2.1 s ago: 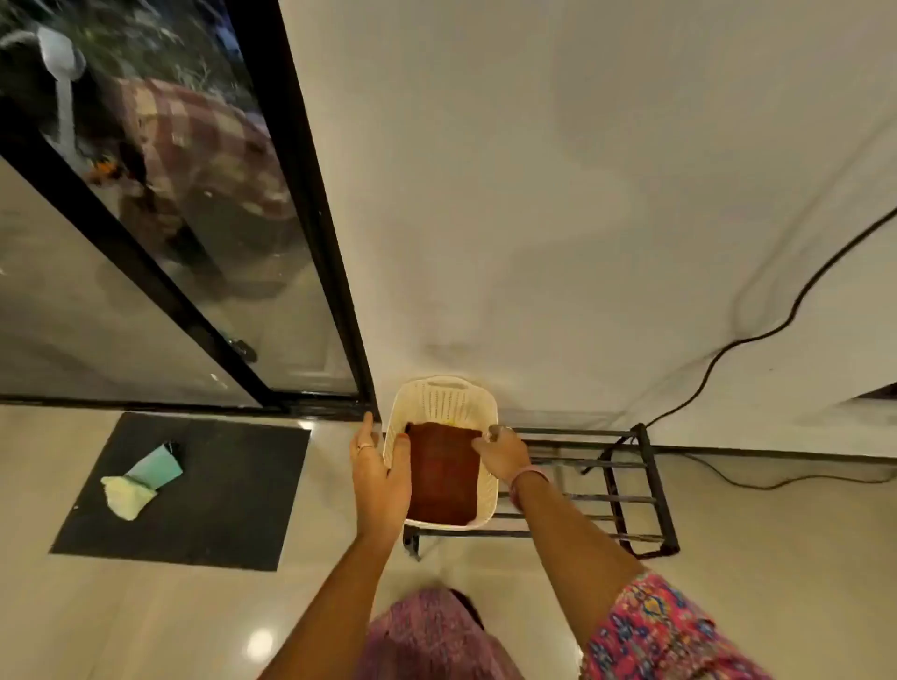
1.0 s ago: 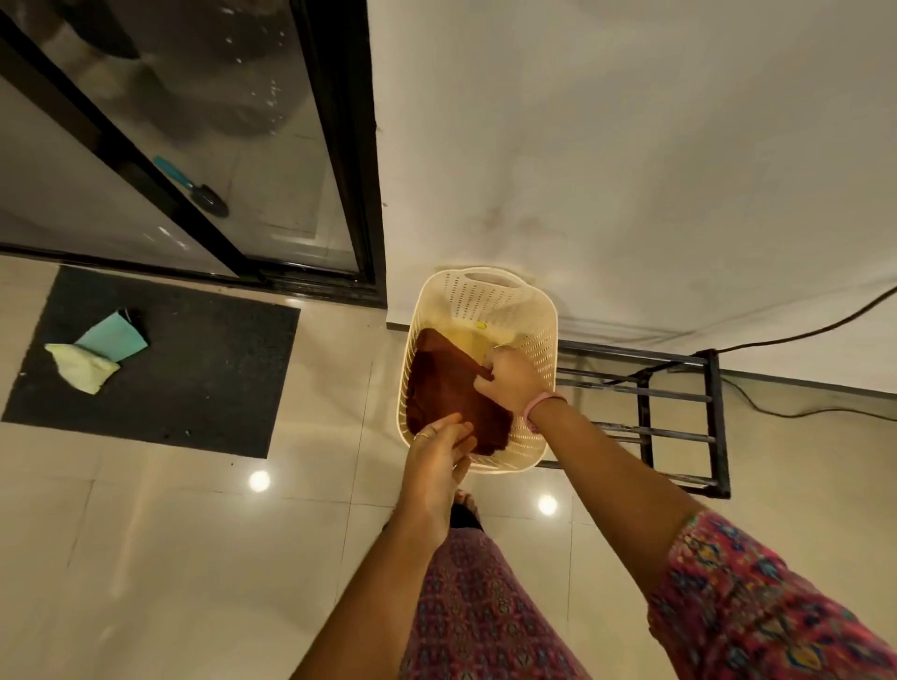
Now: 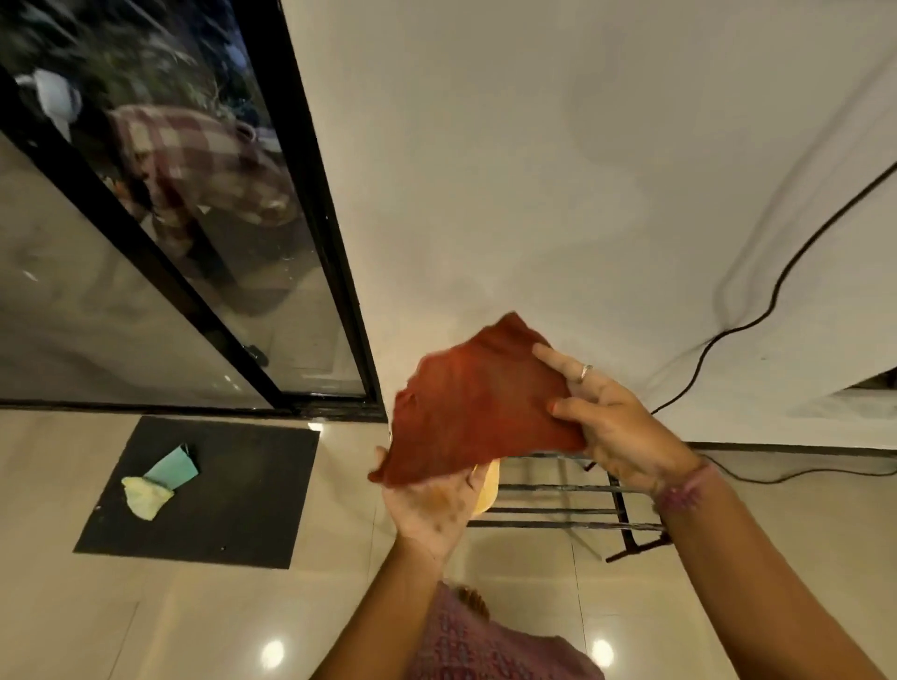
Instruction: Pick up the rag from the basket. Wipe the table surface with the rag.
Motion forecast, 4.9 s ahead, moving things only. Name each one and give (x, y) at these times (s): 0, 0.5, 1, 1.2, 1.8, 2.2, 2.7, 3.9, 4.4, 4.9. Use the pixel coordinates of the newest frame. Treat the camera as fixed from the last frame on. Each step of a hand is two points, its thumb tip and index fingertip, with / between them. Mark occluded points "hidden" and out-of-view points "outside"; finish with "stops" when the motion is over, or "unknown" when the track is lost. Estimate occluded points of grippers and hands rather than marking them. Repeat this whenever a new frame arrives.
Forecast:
rust-red rag: (476, 404) (506, 444) (537, 573) (575, 666) outside hidden hidden hidden hidden hidden
left hand: (405, 408)/(457, 402) (467, 425)/(492, 419) (565, 546)/(594, 566) (571, 662)/(607, 660) outside unknown
right hand: (546, 405)/(528, 353) (560, 467)/(561, 399) (564, 579)/(592, 518) outside/(669, 672) outside unknown

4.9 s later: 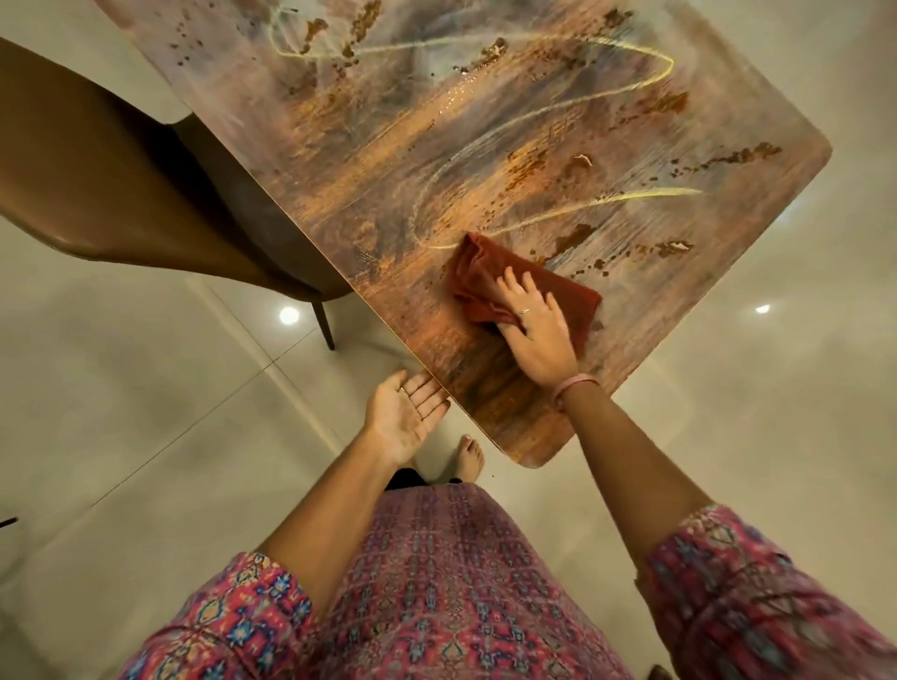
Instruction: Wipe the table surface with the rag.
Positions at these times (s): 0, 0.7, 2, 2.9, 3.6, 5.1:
rust-red rag: (524, 294) (412, 324) (523, 399) (580, 299) (530, 433) (580, 224)
left hand: (407, 375)/(439, 375) (386, 372)/(430, 373) (401, 364)/(427, 367) (473, 420)/(491, 400) (471, 451)/(490, 419) (581, 390)/(588, 375)
right hand: (501, 316)/(497, 275) (413, 352)/(389, 311) (529, 435)/(496, 388) (576, 335)/(551, 290) (549, 472)/(503, 441) (583, 256)/(551, 223)

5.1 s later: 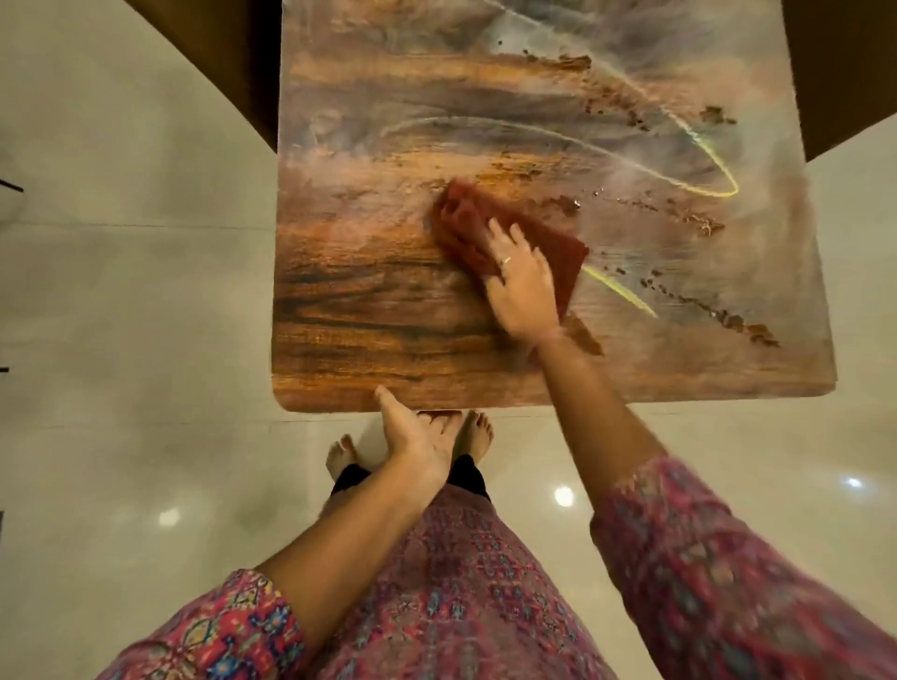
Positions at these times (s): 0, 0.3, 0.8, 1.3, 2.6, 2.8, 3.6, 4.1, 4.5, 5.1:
rust-red rag: (509, 250) (545, 301) (455, 326) (547, 353) (632, 328) (584, 377) (773, 229) (806, 246) (810, 364) (819, 349)
left hand: (382, 382)/(422, 390) (389, 383)/(420, 377) (386, 386)/(423, 371) (385, 384)/(439, 375) (436, 383)/(475, 395) (496, 384)/(525, 391) (569, 389)/(575, 403) (568, 389)/(576, 397) (569, 388)/(571, 399) (565, 391)/(568, 397)
right hand: (490, 279)/(485, 229) (557, 335)/(520, 290) (480, 351)/(434, 322) (556, 390)/(524, 345) (599, 348)/(625, 301) (584, 411)/(560, 363) (770, 256)/(757, 226) (812, 274)/(797, 241) (803, 400)/(792, 364) (805, 365)/(812, 315)

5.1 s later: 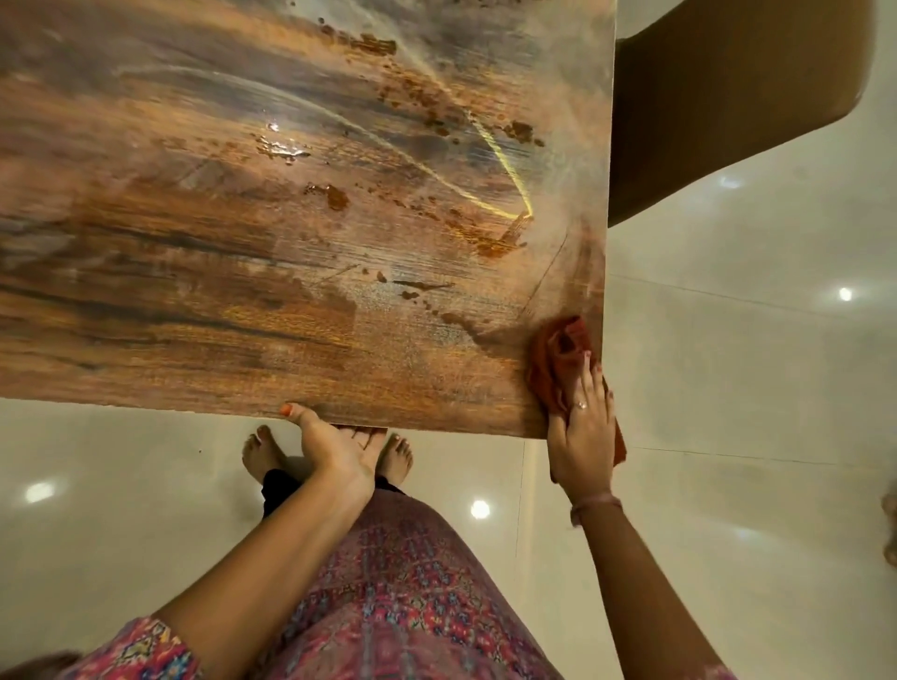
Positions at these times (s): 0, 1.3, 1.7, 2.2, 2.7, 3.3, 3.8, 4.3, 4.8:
rust-red rag: (576, 393) (556, 281) (468, 322) (478, 344) (458, 342) (424, 257) (328, 292) (346, 341) (337, 369)
left hand: (292, 404)/(328, 411) (290, 405)/(328, 416) (295, 402)/(344, 403) (292, 401)/(342, 403) (291, 401)/(346, 398) (215, 407)/(278, 409) (224, 405)/(291, 409) (217, 412)/(276, 421) (210, 402)/(279, 404)
right hand: (559, 407)/(578, 356) (535, 285)/(550, 239) (466, 354)/(445, 292) (469, 383)/(447, 324) (466, 373)/(428, 325) (429, 283)/(414, 235) (344, 322)/(301, 271) (354, 378)/(320, 319) (340, 411)/(300, 342)

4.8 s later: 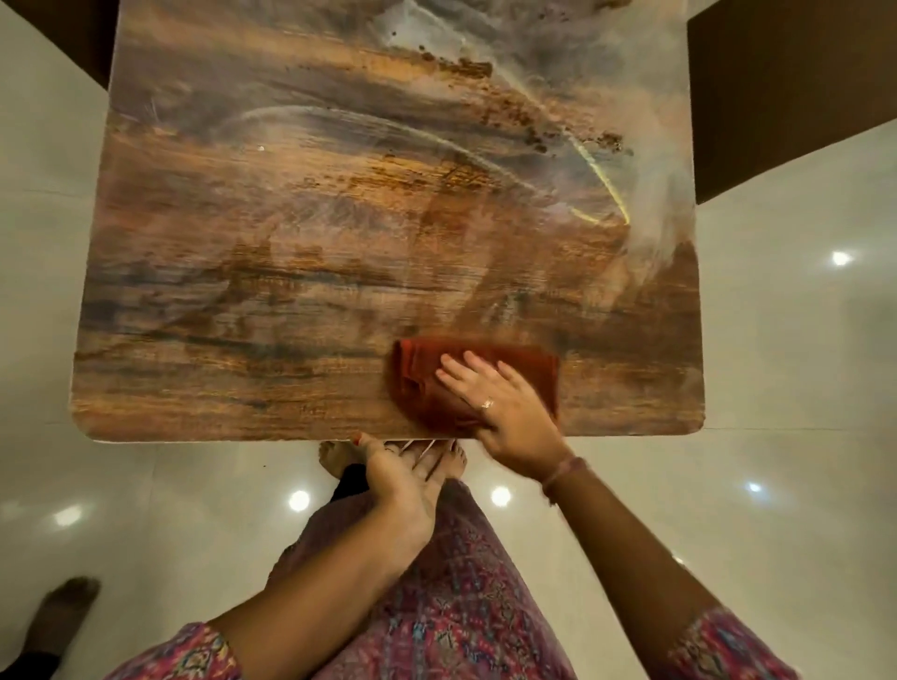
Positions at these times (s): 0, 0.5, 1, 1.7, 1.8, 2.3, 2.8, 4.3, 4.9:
rust-red rag: (476, 387) (582, 351) (656, 223) (675, 242) (679, 321) (678, 190) (684, 171) (641, 366) (597, 345)
left hand: (363, 427)/(412, 422) (449, 420)/(472, 419) (451, 420)/(446, 414) (457, 421)/(455, 412) (458, 419)/(458, 410) (460, 419)/(455, 414) (465, 415)/(469, 405) (457, 415)/(456, 414) (464, 417)/(486, 409)
right hand: (480, 425)/(442, 364) (562, 384)/(549, 322) (633, 240)/(635, 193) (662, 266)/(662, 218) (667, 344)/(662, 293) (663, 201)/(670, 164) (688, 186)/(684, 147) (616, 359)/(623, 317) (567, 351)/(547, 318)

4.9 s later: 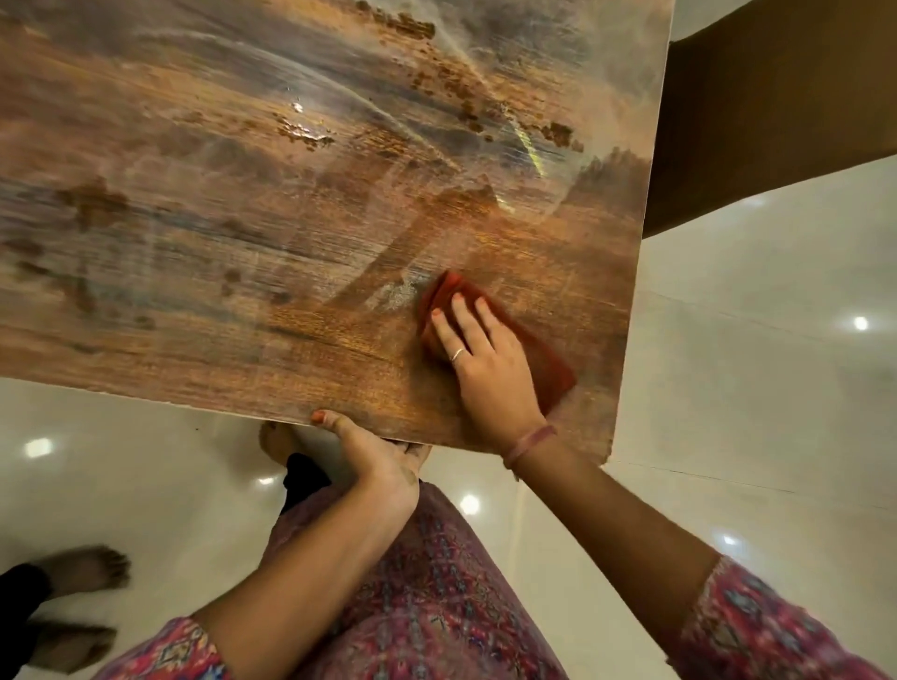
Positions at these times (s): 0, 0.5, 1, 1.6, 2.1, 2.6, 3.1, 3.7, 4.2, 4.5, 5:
rust-red rag: (493, 351) (481, 317) (539, 241) (563, 219) (621, 240) (616, 197) (592, 191) (555, 181) (518, 182) (342, 230) (394, 183)
left hand: (324, 404)/(372, 402) (318, 400)/(344, 406) (314, 402)/(338, 409) (318, 402)/(350, 406) (318, 402)/(354, 405) (319, 405)/(358, 407) (262, 400)/(306, 402) (233, 402)/(294, 406) (209, 397)/(279, 402) (185, 391)/(265, 394) (165, 395)/(243, 400)
right hand: (458, 351)/(445, 312) (447, 315)/(426, 283) (506, 224)/(489, 182) (534, 198)/(523, 152) (601, 225)/(606, 175) (601, 164)/(610, 128) (579, 155)/(572, 122) (552, 150)/(552, 114) (505, 158)/(494, 116) (303, 214)/(291, 171) (363, 157)/(358, 109)

